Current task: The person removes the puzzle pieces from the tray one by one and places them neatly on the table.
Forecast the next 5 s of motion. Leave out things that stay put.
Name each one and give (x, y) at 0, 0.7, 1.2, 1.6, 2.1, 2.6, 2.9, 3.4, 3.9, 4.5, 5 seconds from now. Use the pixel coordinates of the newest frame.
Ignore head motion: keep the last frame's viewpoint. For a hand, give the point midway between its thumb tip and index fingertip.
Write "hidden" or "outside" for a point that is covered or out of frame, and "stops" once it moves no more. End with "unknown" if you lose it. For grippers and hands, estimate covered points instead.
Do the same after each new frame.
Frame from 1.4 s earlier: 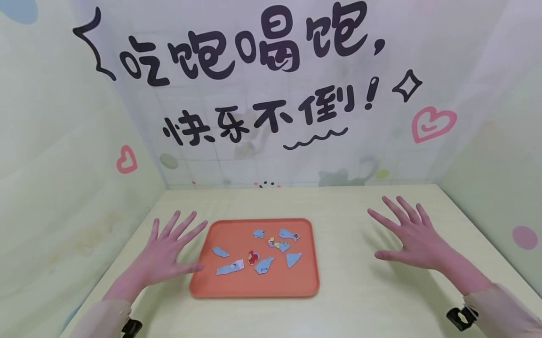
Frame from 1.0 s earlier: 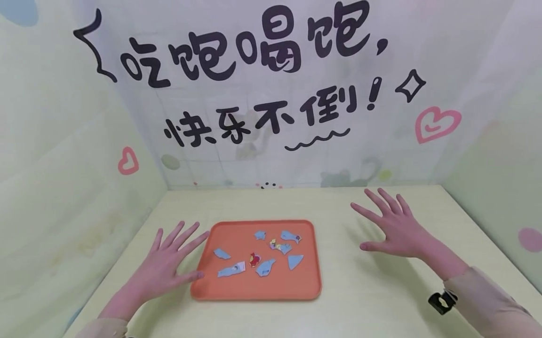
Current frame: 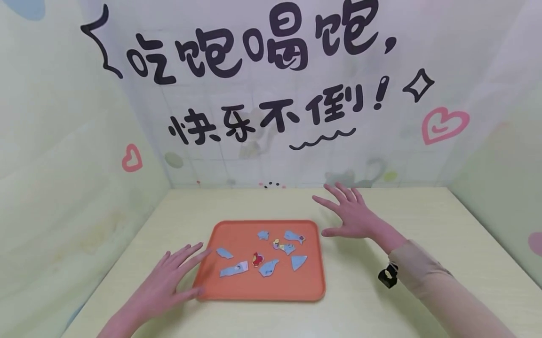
long light-blue puzzle piece with a pink-patterned end: (295, 237) (295, 237) (295, 237) (295, 237) (291, 237) (289, 237) (281, 236) (278, 234) (281, 228) (304, 215) (320, 212)
left hand: (199, 270) (192, 290) (199, 289) (200, 299) (198, 299) (200, 295) (201, 295) (199, 283) (197, 279) stops
right hand: (309, 214) (290, 216) (281, 221) (278, 229) (279, 235) (276, 236) (270, 235) (266, 234) (268, 228) (292, 214) (309, 210)

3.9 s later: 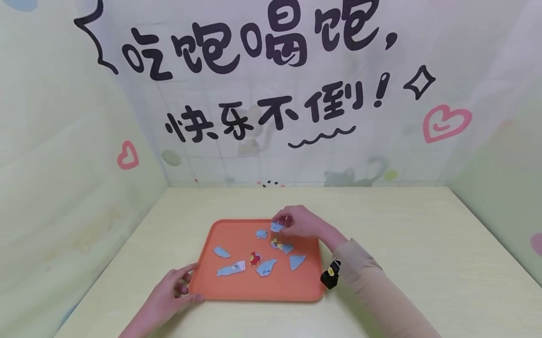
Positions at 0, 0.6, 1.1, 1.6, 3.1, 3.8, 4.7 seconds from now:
long light-blue puzzle piece with a pink-patterned end: (279, 227) (302, 214) (319, 211) (326, 214) stops
right hand: (266, 227) (290, 213) (308, 210) (315, 213) (316, 215) (316, 215) (293, 221)

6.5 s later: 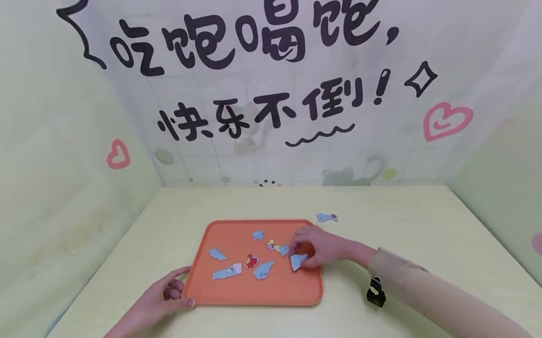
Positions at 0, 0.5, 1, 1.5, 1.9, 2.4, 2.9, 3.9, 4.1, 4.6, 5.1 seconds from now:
triangular light-blue puzzle piece: (297, 261) (318, 231) (341, 211) (348, 214) stops
right hand: (287, 258) (308, 229) (332, 210) (339, 213) stops

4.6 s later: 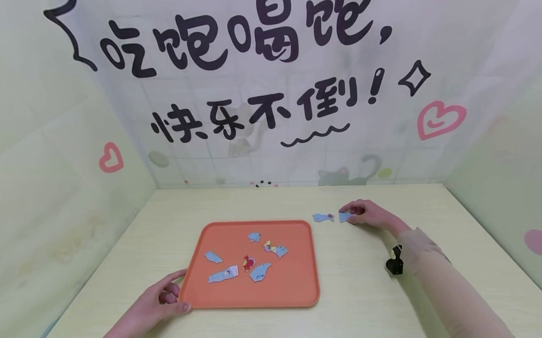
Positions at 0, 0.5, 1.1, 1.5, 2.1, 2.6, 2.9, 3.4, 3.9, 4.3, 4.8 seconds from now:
right hand: (334, 215) (335, 213) (322, 201) (304, 201) (278, 214) (268, 228) (267, 238) (268, 248) (269, 250) (270, 252) (276, 242)

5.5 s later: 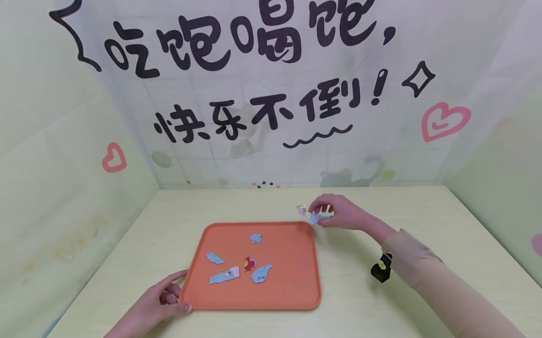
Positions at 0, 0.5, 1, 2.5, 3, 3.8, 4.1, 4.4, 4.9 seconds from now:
light-blue puzzle piece with a yellow cartoon pattern: (309, 214) (334, 203) (357, 199) (372, 220) stops
right hand: (304, 217) (329, 206) (351, 202) (365, 222) (365, 221) (365, 222) (365, 222) (363, 218) (335, 201)

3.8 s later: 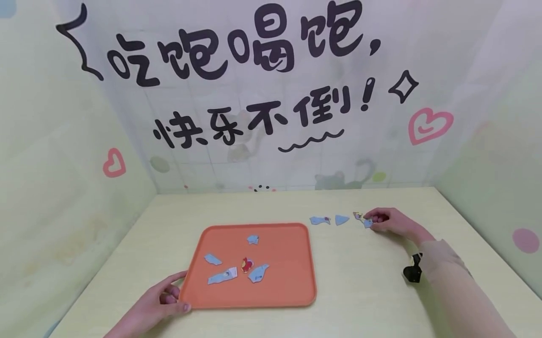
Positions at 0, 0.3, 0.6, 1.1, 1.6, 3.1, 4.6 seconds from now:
small star-shaped light-blue puzzle piece: (252, 239) (252, 239) (252, 239) (252, 239) (252, 239) (253, 239) (274, 216)
right hand: (357, 222) (358, 222) (356, 218) (329, 202) (284, 202) (243, 237) (264, 216)

